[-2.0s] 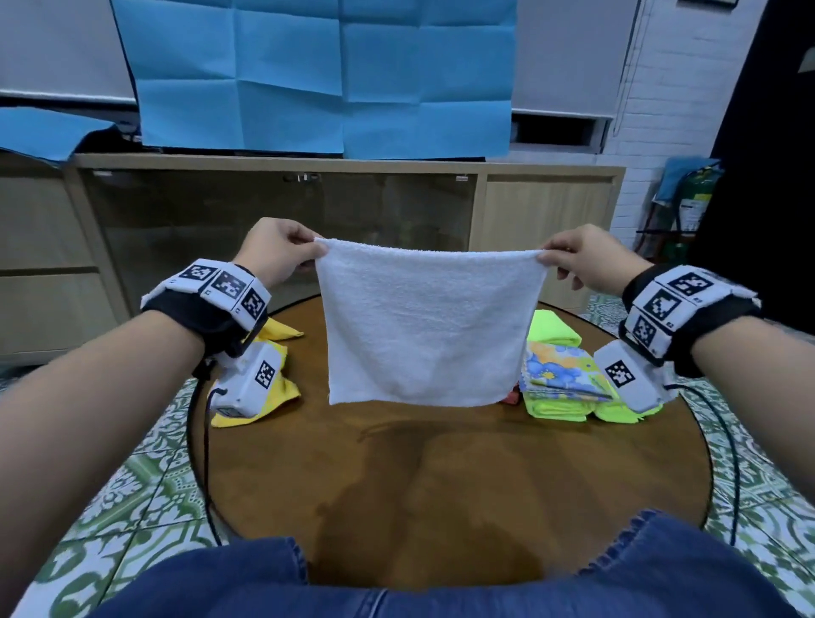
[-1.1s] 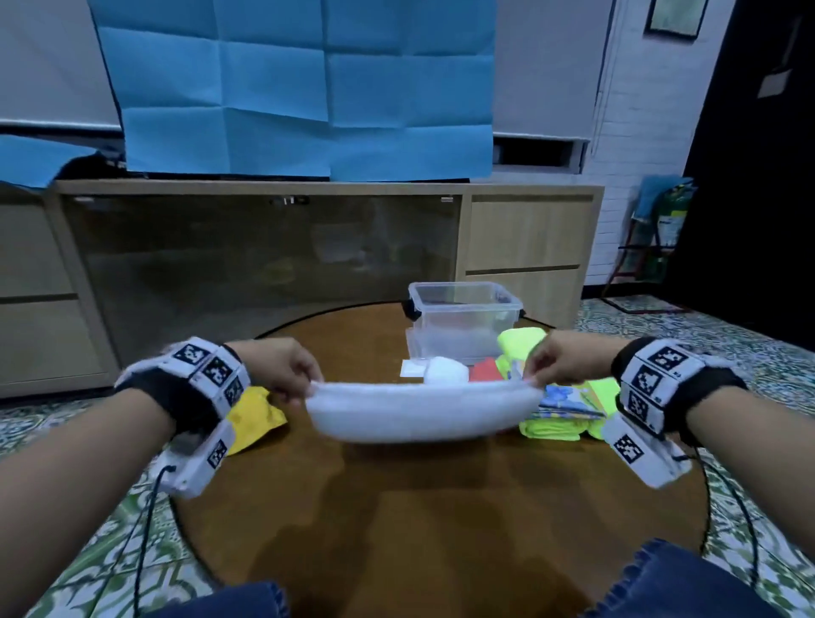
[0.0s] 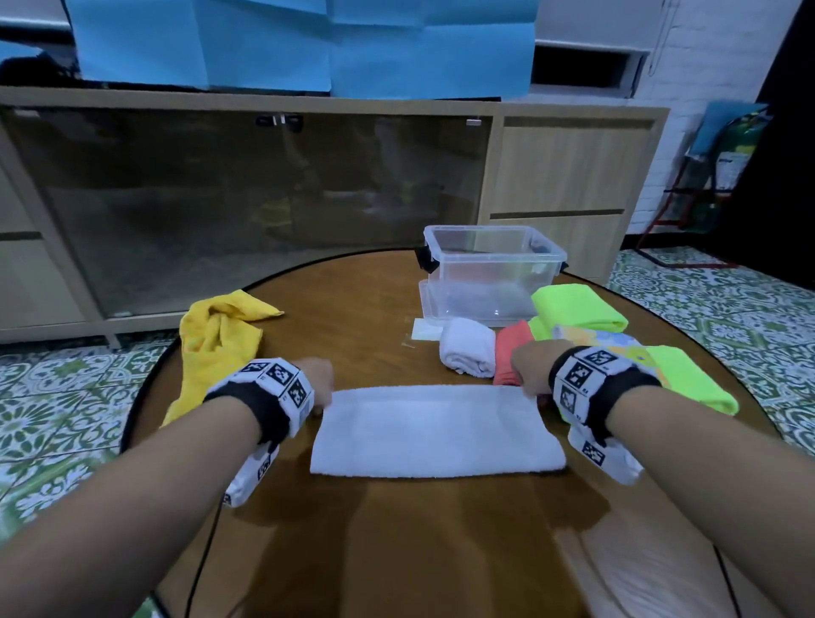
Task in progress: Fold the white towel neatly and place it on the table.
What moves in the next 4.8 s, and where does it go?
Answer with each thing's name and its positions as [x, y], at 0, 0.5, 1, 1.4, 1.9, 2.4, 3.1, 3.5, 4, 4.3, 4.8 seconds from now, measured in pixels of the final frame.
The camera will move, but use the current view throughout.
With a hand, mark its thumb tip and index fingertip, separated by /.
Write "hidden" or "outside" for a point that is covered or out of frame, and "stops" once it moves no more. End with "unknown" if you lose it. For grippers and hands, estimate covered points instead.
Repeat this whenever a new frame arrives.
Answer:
white towel: [436, 431] [436, 429] [445, 437] [450, 420] [443, 431] [434, 452] [446, 449] [439, 451] [411, 450] [440, 449] [435, 449]
left hand: [320, 402]/[317, 400] [332, 386]/[334, 389] [419, 464]/[430, 402] [361, 431]/[384, 418] [342, 388]/[346, 375] [421, 476]/[420, 425] [488, 451]/[472, 406] [383, 447]/[367, 403] [368, 451]/[351, 410] [369, 446]/[352, 408] [346, 439]/[327, 428]
right hand: [531, 391]/[534, 388] [527, 370]/[539, 375] [482, 448]/[488, 424] [523, 440]/[519, 433] [552, 380]/[556, 384] [439, 465]/[447, 415] [488, 460]/[500, 411] [493, 461]/[500, 412] [397, 462]/[411, 415] [508, 447]/[525, 407] [514, 446]/[540, 434]

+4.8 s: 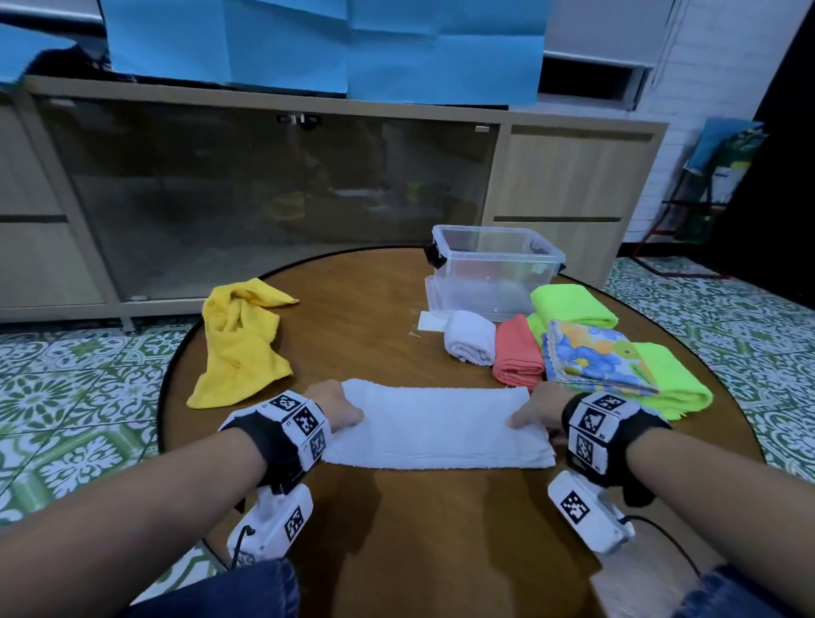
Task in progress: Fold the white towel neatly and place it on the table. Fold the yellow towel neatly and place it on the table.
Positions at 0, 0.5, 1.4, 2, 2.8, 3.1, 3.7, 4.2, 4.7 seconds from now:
white towel: [439, 426] [470, 424] [477, 417] [447, 424] [457, 414] [436, 421] [423, 411] [440, 400] [442, 440]
left hand: [359, 414]/[342, 404] [429, 392]/[422, 346] [457, 439]/[448, 398] [435, 425]/[428, 388] [413, 443]/[453, 411] [408, 398]/[408, 353] [405, 426]/[418, 392] [435, 423]/[442, 373] [431, 404]/[402, 414]
right hand: [510, 426]/[534, 415] [512, 422]/[527, 412] [517, 399]/[532, 394] [463, 406]/[469, 413] [475, 392]/[479, 385] [460, 394]/[440, 385] [455, 434]/[444, 417] [466, 394]/[454, 380] [461, 401]/[450, 406]

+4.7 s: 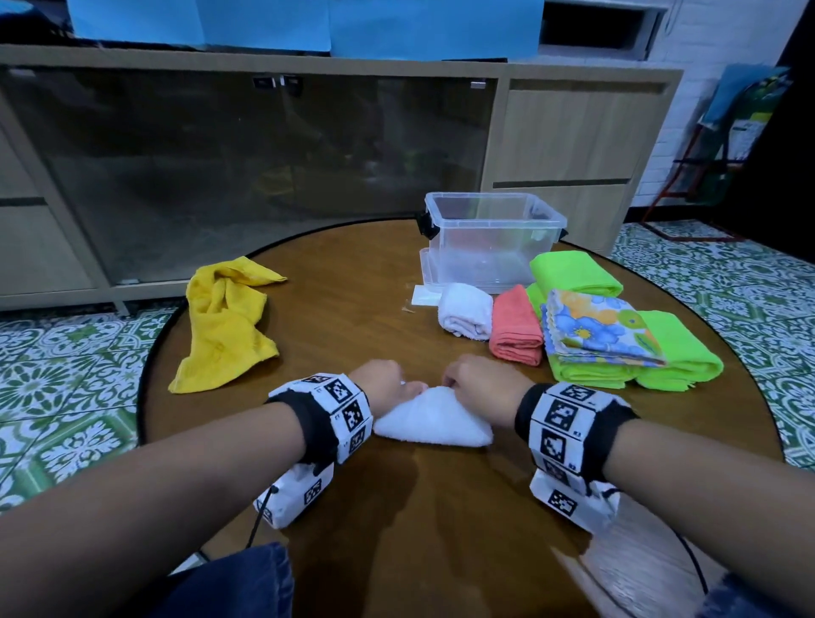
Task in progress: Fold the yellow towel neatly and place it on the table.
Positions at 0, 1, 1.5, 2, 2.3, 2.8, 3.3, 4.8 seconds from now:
white towel: [433, 419] [500, 262] [499, 305] [498, 301] [501, 301] [510, 280] [501, 274] [501, 274]
yellow towel: [224, 322] [224, 322] [232, 297] [398, 385] [414, 393] [433, 405] [432, 405] [413, 367]
left hand: [423, 381]/[394, 393] [325, 284]/[312, 287] [273, 349]/[266, 361] [428, 323]/[421, 318] [398, 372]/[384, 347] [422, 374]/[402, 358] [353, 353]/[373, 342] [400, 301]/[400, 297]
right hand: [454, 378]/[444, 383] [508, 264]/[525, 248] [526, 290]/[519, 279] [498, 296]/[513, 300] [503, 322]/[513, 320] [524, 295]/[525, 292] [430, 341]/[458, 338] [412, 321]/[432, 329]

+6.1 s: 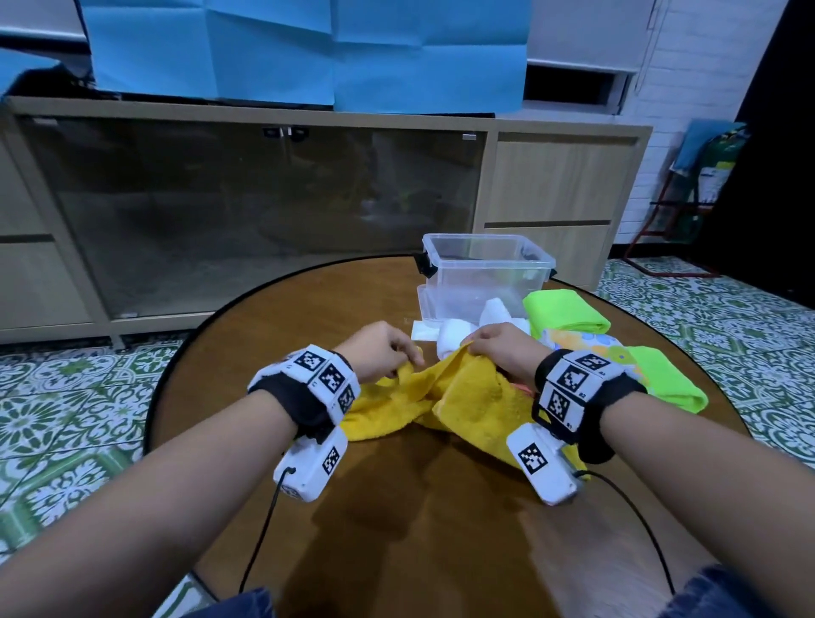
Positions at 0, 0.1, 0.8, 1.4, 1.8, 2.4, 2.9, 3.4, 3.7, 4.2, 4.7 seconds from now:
yellow towel: [446, 400] [452, 400] [442, 403] [438, 400] [440, 403] [431, 395] [406, 393] [402, 387] [403, 387] [401, 364] [422, 342]
left hand: [402, 354]/[421, 366] [433, 389]/[436, 379] [434, 349]/[428, 355] [424, 346]/[426, 342] [436, 340]/[433, 340] [420, 325]/[425, 323] [347, 296]/[352, 297] [366, 278]/[373, 278] [374, 284]/[380, 283] [327, 265]/[333, 263] [322, 249]/[329, 247]
right hand: [468, 346]/[461, 348] [466, 347]/[455, 348] [441, 339]/[440, 346] [431, 356]/[437, 350] [432, 350]/[445, 350] [430, 342]/[446, 353] [442, 375]/[470, 383] [450, 397]/[449, 397] [454, 422]/[452, 410] [465, 337]/[460, 341] [494, 251]/[506, 236]

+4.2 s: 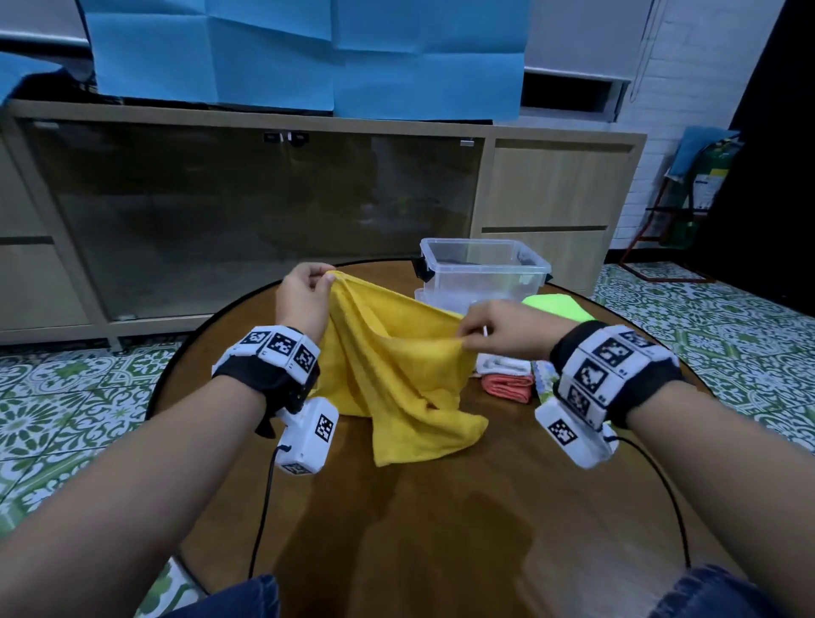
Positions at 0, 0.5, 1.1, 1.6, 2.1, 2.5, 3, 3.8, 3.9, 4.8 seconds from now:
yellow towel: [397, 367] [418, 345] [420, 395] [423, 393] [383, 356] [389, 344] [424, 317] [451, 319] stops
left hand: [325, 269]/[331, 267] [320, 253]/[327, 252] [399, 307]/[399, 320] [426, 307]/[421, 316] [309, 252]/[313, 263] [305, 251]/[305, 264] [322, 226]/[327, 207] [337, 228]/[340, 208] [339, 224]/[339, 208] [342, 218]/[343, 214]
right hand: [460, 340]/[456, 345] [489, 256]/[500, 242] [423, 321]/[431, 312] [424, 329]/[430, 323] [470, 340]/[488, 352] [484, 301]/[480, 299] [532, 246]/[530, 227] [569, 215]/[560, 191] [568, 223]/[558, 200] [573, 223]/[572, 228]

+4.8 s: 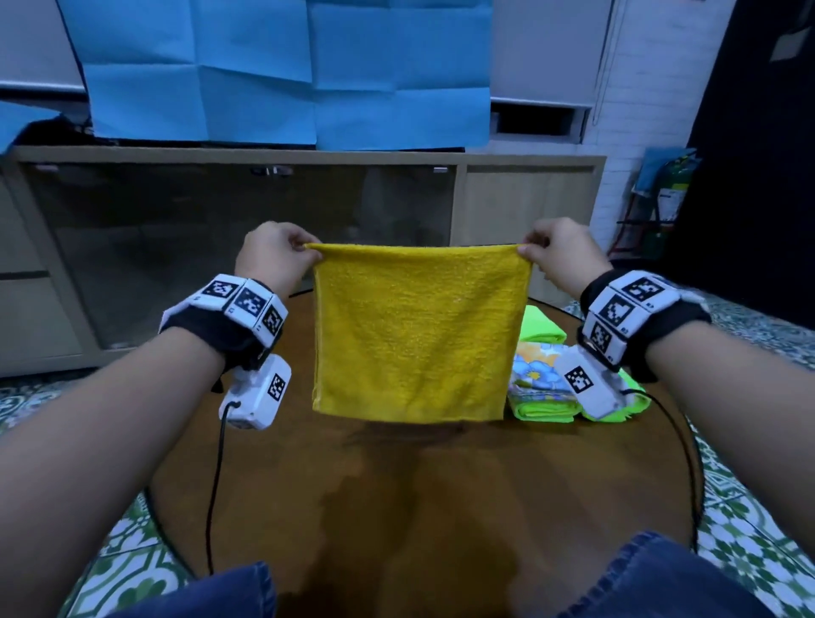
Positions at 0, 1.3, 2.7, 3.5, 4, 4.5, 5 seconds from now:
yellow towel: [418, 331] [420, 486] [402, 487] [411, 485] [395, 473] [370, 452] [382, 423]
left hand: [319, 247]/[320, 243] [356, 413]/[358, 399] [373, 367]/[372, 378] [382, 384]/[381, 382] [340, 367]/[342, 367] [292, 367]/[301, 362] [296, 352]/[303, 348]
right hand: [519, 244]/[520, 248] [480, 421]/[482, 405] [370, 384]/[384, 379] [380, 380]/[389, 384] [380, 397]/[406, 401] [441, 390]/[455, 398] [452, 353]/[458, 348]

